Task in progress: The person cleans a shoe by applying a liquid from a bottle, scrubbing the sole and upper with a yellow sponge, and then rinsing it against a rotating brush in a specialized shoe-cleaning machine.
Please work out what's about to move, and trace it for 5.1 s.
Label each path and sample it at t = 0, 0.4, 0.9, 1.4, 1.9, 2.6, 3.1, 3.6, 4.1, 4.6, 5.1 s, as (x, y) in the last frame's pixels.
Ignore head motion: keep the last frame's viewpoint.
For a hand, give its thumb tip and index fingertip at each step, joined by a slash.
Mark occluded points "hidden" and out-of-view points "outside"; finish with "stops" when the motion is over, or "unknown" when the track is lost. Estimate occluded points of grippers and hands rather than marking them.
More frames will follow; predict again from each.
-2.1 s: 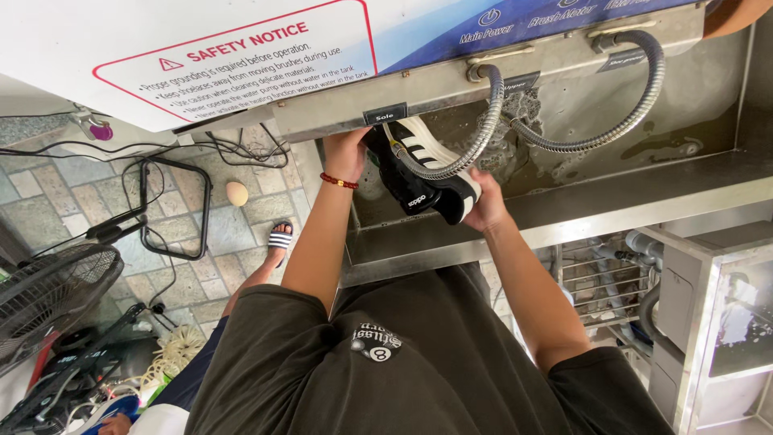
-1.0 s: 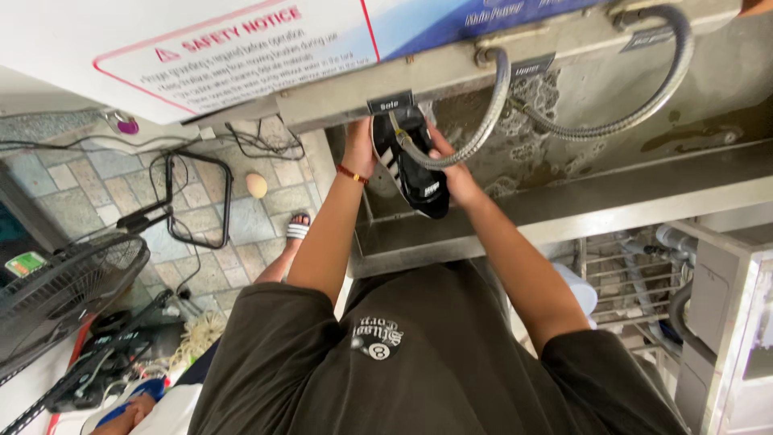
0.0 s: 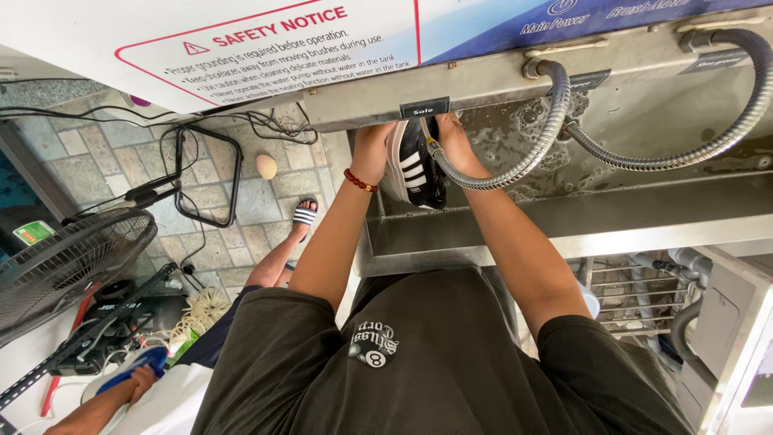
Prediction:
black sneaker with white stripes: (417, 161) (419, 162) (417, 174) (425, 173) (420, 162) (424, 163) (424, 153) (418, 150) (420, 141) (413, 124) (416, 125)
left hand: (393, 123)/(397, 115) (385, 122)/(394, 115) (382, 130)/(391, 123) (396, 127)/(403, 118) (395, 123)/(401, 117) (409, 131)/(406, 111) (391, 103)/(405, 98) (386, 114)/(396, 102) (391, 121)/(404, 112) (382, 100)/(379, 86) (379, 105)/(386, 95)
right hand: (436, 113)/(429, 114) (438, 103)/(426, 121) (430, 112)/(412, 120) (429, 115)/(410, 123) (433, 111)/(414, 119) (443, 194)/(446, 197) (440, 141)/(436, 131) (438, 120)/(431, 109) (431, 148)/(431, 110) (435, 113)/(424, 95) (434, 96)/(423, 87)

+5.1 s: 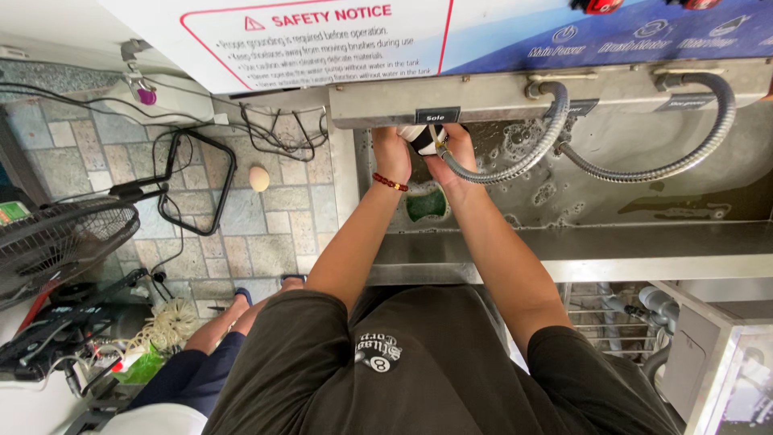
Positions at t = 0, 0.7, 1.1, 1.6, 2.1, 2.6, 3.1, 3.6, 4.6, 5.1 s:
left hand: (387, 117)/(394, 108) (394, 123)/(399, 120) (401, 118)/(410, 118) (390, 113)/(398, 109) (402, 110)/(411, 106) (412, 90)/(417, 89) (413, 106)/(412, 95) (405, 98)/(407, 86) (397, 137)/(403, 126) (386, 100)/(400, 93)
right hand: (440, 112)/(430, 104) (447, 121)/(442, 116) (455, 125)/(448, 120) (454, 132)/(444, 125) (448, 126)/(443, 119) (449, 133)/(434, 128) (435, 127)/(432, 127) (404, 146)/(413, 151) (421, 166)/(417, 158) (437, 118)/(438, 102)

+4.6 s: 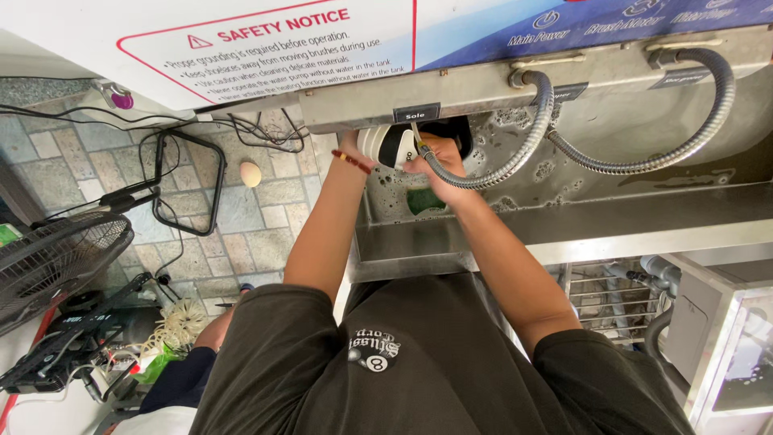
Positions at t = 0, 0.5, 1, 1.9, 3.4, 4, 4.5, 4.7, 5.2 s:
black sneaker with white stripes: (405, 143) (403, 125) (417, 144) (418, 122) (415, 179) (423, 168) (417, 150) (414, 161) (397, 154)
left hand: (382, 130)/(387, 117) (367, 91)/(382, 83) (380, 122)/(390, 114) (379, 93)/(384, 87) (381, 116)/(399, 125) (389, 103)/(397, 98) (389, 96)/(390, 86) (395, 96)/(396, 87) (392, 103)/(394, 101)
right hand: (407, 164)/(402, 155) (420, 110)/(420, 93) (427, 164)/(426, 143) (433, 115)/(428, 101) (422, 248)/(442, 235) (433, 189)/(431, 174) (423, 152)/(422, 133) (417, 161)/(423, 142) (413, 147)/(417, 137)

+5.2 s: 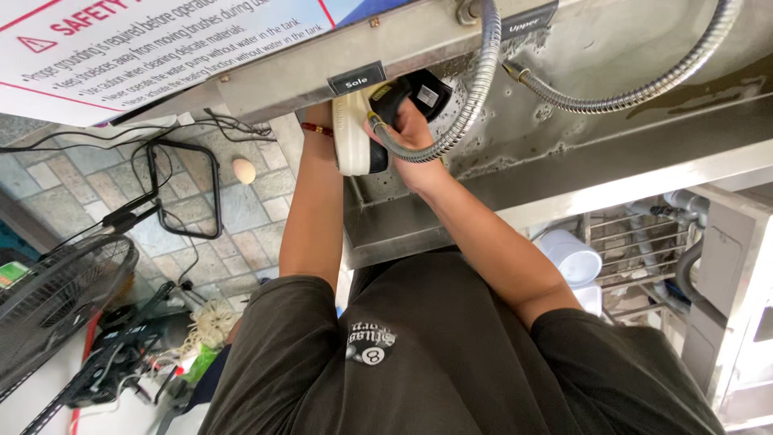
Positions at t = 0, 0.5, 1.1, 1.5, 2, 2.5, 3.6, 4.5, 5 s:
black sneaker with white stripes: (368, 127) (383, 150) (385, 157) (387, 148) (387, 143) (398, 123) (418, 106) (414, 103) (387, 131)
left hand: (358, 68)/(361, 65) (338, 89)/(351, 84) (336, 100)/(345, 90) (337, 88)/(345, 80) (333, 87)/(343, 76) (333, 83)/(341, 72) (308, 89)/(325, 82) (291, 88)/(322, 72) (328, 117)/(353, 108)
right hand: (373, 118)/(379, 105) (389, 182)/(387, 156) (395, 212)/(389, 183) (392, 208)/(393, 182) (394, 207)/(393, 175) (416, 172)/(403, 155) (380, 137)/(378, 115) (376, 161)/(366, 124) (413, 156)/(402, 130)

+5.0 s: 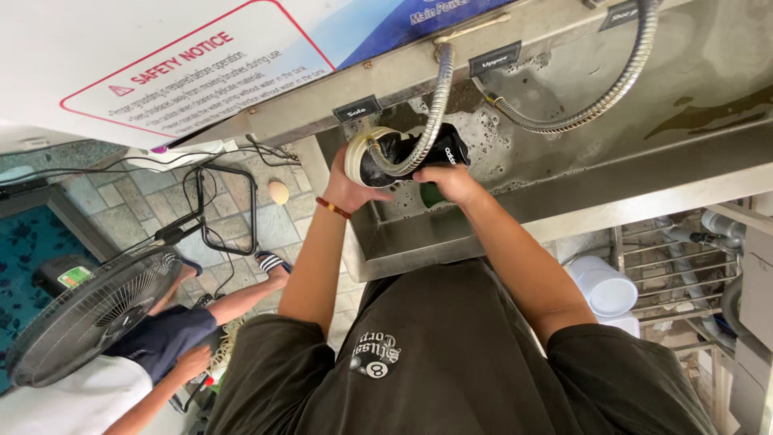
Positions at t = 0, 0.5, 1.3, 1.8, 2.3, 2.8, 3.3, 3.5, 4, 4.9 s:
black sneaker with white stripes: (396, 155) (390, 148) (387, 144) (386, 149) (395, 161) (391, 150) (400, 170) (401, 154) (403, 171) (420, 172)
left hand: (345, 143)/(367, 135) (368, 141)/(371, 121) (354, 111)/(369, 112) (358, 123)/(370, 118) (375, 172)/(358, 130) (378, 142)/(368, 118) (353, 112)/(371, 109) (357, 95)/(370, 95) (362, 107)/(373, 101) (357, 110)/(374, 103)
right hand: (420, 177)/(410, 154) (441, 154)/(424, 143) (398, 122)/(389, 109) (391, 129)/(382, 116) (409, 176)/(396, 163) (398, 147)/(389, 125) (421, 200)/(407, 180) (412, 164)/(401, 134) (418, 195)/(411, 196) (458, 159)/(433, 164)

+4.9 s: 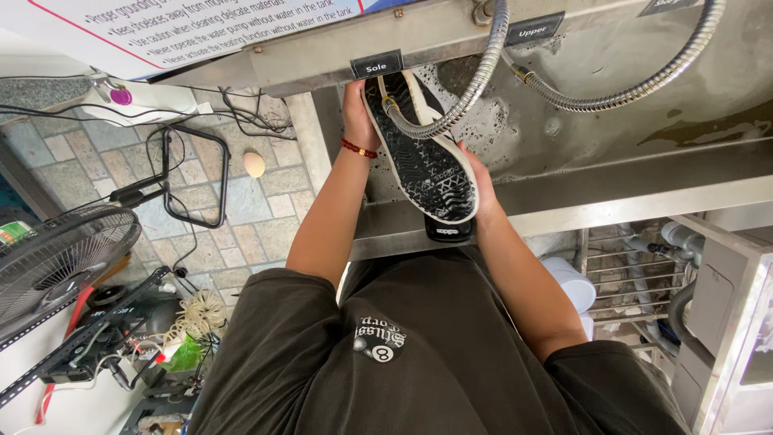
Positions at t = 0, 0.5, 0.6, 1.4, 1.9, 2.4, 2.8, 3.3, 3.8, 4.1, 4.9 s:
black sneaker with white stripes: (420, 151) (404, 127) (402, 122) (398, 107) hidden hidden hidden (414, 101) (388, 108) (392, 123) (398, 136)
left hand: (360, 75)/(378, 71) (351, 49)/(366, 46) (353, 42)/(367, 40) (363, 28)/(376, 25) (356, 36)/(369, 31) (360, 33)/(373, 26) (363, 35)/(375, 27) (372, 88)/(383, 61) (382, 100)/(387, 78) (373, 91)/(375, 80) (380, 94)/(391, 86)
right hand: (463, 140)/(435, 143) (398, 187)/(444, 122) (393, 174)/(438, 106) (376, 119)/(421, 60) (375, 79)/(392, 71) (384, 65)/(397, 52) (387, 58)/(407, 51) (400, 114)/(428, 69) (367, 119)/(394, 65) (357, 98)/(377, 76) (387, 80)/(393, 67)

